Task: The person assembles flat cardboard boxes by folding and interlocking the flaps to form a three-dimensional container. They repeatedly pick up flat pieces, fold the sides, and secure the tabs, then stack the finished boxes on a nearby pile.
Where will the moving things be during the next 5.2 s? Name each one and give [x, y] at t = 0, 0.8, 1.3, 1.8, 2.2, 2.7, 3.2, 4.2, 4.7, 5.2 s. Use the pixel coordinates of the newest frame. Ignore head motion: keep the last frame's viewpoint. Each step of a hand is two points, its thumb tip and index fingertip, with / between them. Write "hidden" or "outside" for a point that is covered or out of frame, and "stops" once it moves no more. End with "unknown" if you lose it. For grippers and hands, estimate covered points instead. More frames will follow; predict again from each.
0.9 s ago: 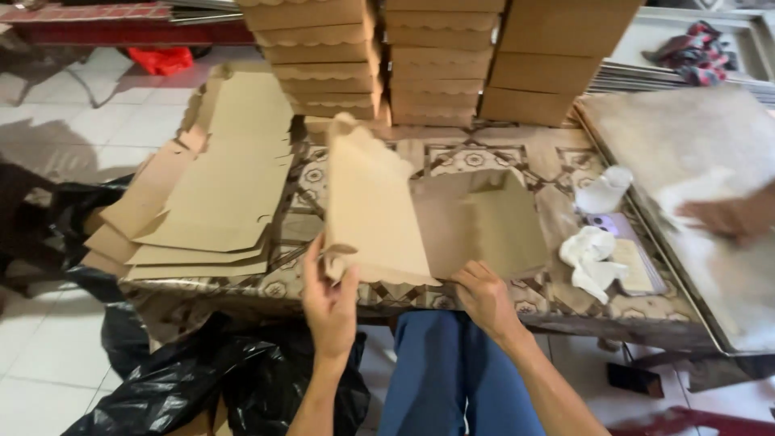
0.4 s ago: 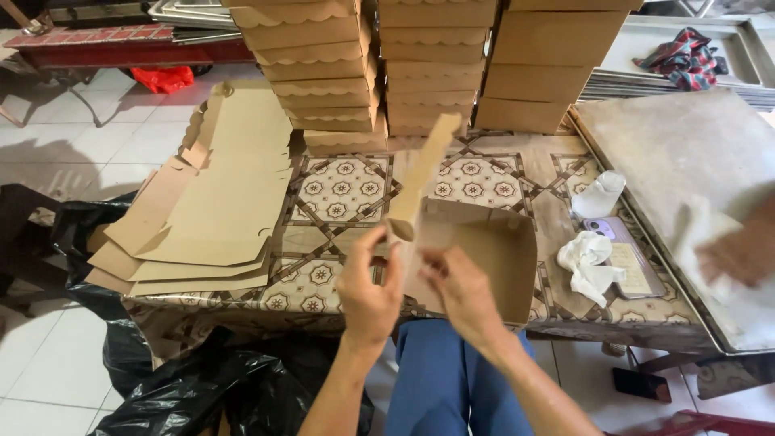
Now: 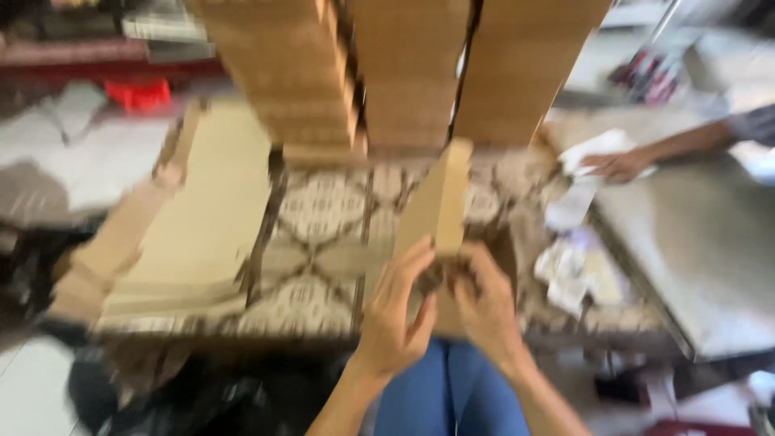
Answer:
brown cardboard box with scalloped lid: [448, 236] [419, 246] [408, 238] [414, 234] [411, 234] [410, 233] [404, 235] [405, 239] [406, 246] [395, 256]
left hand: [434, 281]/[435, 244] [386, 262]/[380, 275] [369, 267]/[362, 280] [375, 262]/[367, 277] [381, 262]/[379, 274] [402, 277]/[387, 271] [384, 285]/[378, 271] [364, 280]/[364, 275] [338, 261]/[347, 248] [308, 243]/[304, 240]
right hand: [452, 266]/[441, 248] [390, 290]/[393, 288] [376, 286]/[383, 297] [385, 282]/[384, 280] [390, 284]/[390, 274] [397, 275]/[401, 285] [381, 282]/[385, 279] [367, 284]/[369, 282] [353, 261]/[344, 262] [310, 242]/[309, 238]

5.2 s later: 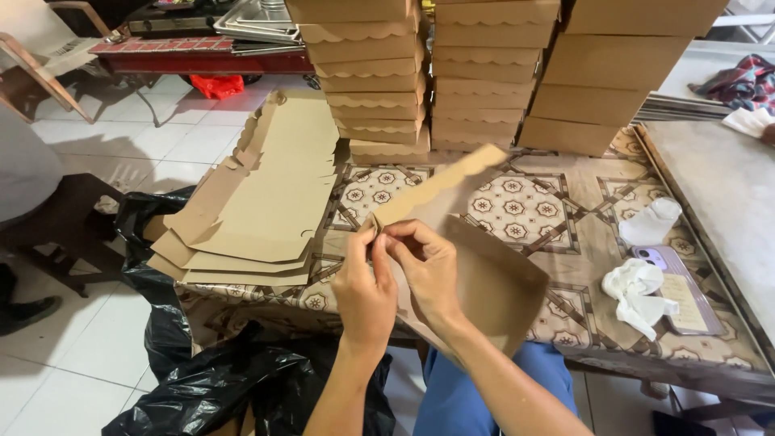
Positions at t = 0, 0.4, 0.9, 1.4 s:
brown cardboard box with scalloped lid: [466, 260] [470, 285] [488, 290] [512, 270]
left hand: [382, 238]/[378, 235] [383, 232]/[383, 223] [406, 207]/[410, 194] [481, 203]/[463, 181]
right hand: [383, 237]/[382, 233] [389, 227]/[387, 224] [520, 260]/[528, 249] [603, 226]/[606, 214]

